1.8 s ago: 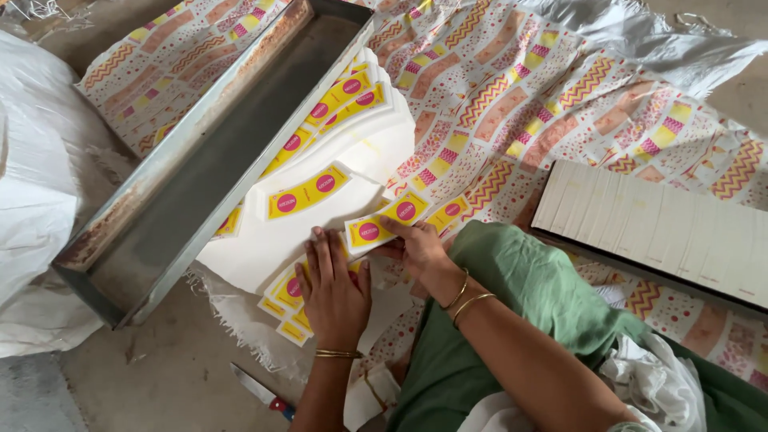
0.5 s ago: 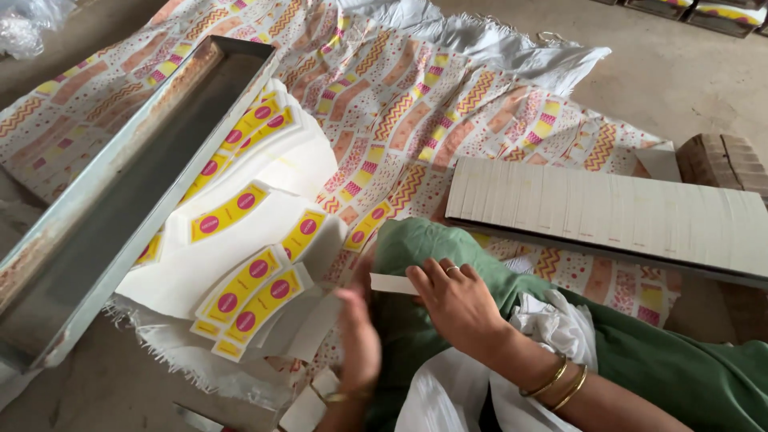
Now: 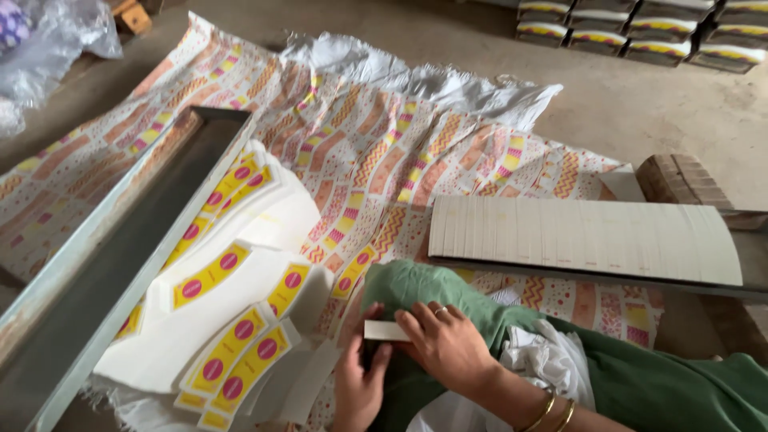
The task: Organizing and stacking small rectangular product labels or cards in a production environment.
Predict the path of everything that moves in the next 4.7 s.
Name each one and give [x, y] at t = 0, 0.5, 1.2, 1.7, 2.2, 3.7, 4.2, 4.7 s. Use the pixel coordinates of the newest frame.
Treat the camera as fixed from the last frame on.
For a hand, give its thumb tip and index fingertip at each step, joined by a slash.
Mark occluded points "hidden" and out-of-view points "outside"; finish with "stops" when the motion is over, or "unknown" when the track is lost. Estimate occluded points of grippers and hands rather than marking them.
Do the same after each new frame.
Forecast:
thin stack of yellow and pink labels: [398, 332] [464, 303] [732, 249] [721, 254] [729, 256] hidden hidden hidden
thick stack of yellow and pink labels: [240, 358] hidden hidden hidden hidden [246, 349] [290, 317] [467, 359]
left hand: [387, 343]/[374, 309] [427, 297]/[432, 276] [525, 267]/[506, 228] [663, 285]/[678, 270] [733, 318]/[742, 262] [276, 343]/[253, 315] [295, 339]/[274, 348] [434, 375]/[462, 359]
right hand: [404, 346]/[403, 314] [488, 320]/[483, 299] [732, 248]/[744, 249] [735, 237]/[743, 244] [727, 250]/[718, 247] unknown

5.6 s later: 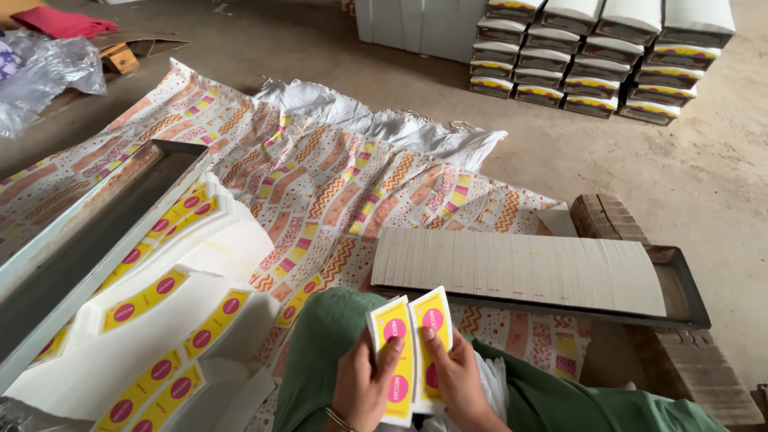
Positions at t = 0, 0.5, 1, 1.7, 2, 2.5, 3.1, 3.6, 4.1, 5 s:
thick stack of yellow and pink labels: [412, 353] [414, 353] [424, 345] [414, 343] [422, 335] [462, 319] [413, 339] [328, 360] [333, 350] [345, 348]
left hand: [399, 342]/[391, 327] [395, 332]/[400, 323] [403, 322]/[394, 317] [399, 317]/[386, 326] [407, 314]/[386, 317] [280, 273]/[284, 282] [404, 321]/[397, 313] [314, 382]/[299, 336] [259, 381]/[265, 342] [324, 313]/[326, 312]
right hand: [429, 332]/[418, 334] [440, 328]/[422, 328] [447, 324]/[429, 323] [441, 319]/[422, 324] [446, 315]/[430, 318] [471, 311]/[457, 326] [425, 332]/[410, 329] [355, 374]/[332, 328] [342, 367]/[326, 321] [434, 303]/[402, 289]

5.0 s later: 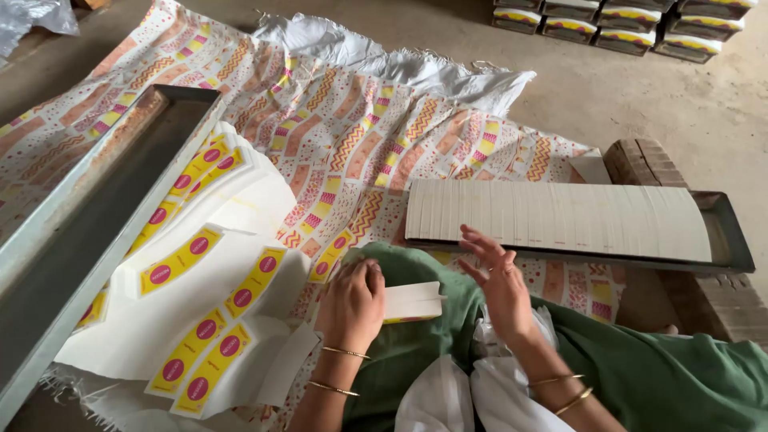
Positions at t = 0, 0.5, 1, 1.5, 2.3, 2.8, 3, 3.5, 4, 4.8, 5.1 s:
thick stack of yellow and pink labels: [398, 301] [397, 310] [378, 307] [384, 303] [390, 311] [381, 311] [369, 316] [386, 276] [732, 202] [699, 222] [698, 222]
left hand: [376, 266]/[375, 266] [377, 273]/[374, 265] [298, 319]/[307, 288] [313, 316]/[319, 283] [374, 282]/[370, 266] [367, 337]/[365, 287] [357, 336]/[353, 298] [374, 273]/[383, 231] [525, 233]/[527, 226] [515, 237]/[518, 230] [628, 248]/[631, 226]
right hand: [505, 257]/[462, 242] [416, 319]/[414, 248] [393, 326]/[388, 276] [397, 321]/[394, 277] [381, 327]/[396, 285] [379, 331]/[395, 290] [376, 335]/[383, 292] [429, 295]/[416, 268] [738, 211]/[754, 195] [693, 209]/[710, 211] [710, 213]/[707, 205]

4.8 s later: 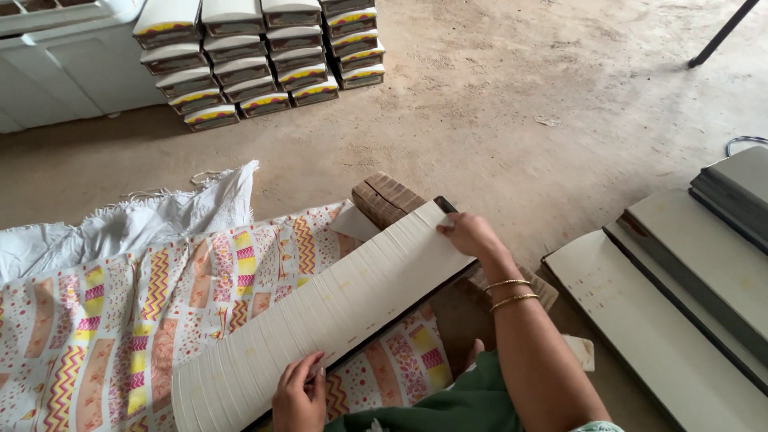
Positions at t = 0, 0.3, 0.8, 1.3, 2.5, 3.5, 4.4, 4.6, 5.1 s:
left hand: [320, 367]/[320, 354] [409, 321]/[398, 296] [458, 249]/[416, 215] [477, 262]/[446, 217] [433, 248]/[409, 222] [363, 272]/[341, 260] [323, 287]/[302, 277] [312, 289]/[290, 280] [307, 308]/[296, 296]
right hand: [436, 229]/[449, 219] [448, 224]/[444, 214] [457, 226]/[450, 223] [468, 231]/[446, 219] [467, 232]/[443, 220] [458, 231]/[454, 213] [464, 223]/[447, 211] [455, 225]/[436, 213] [445, 224]/[441, 207]

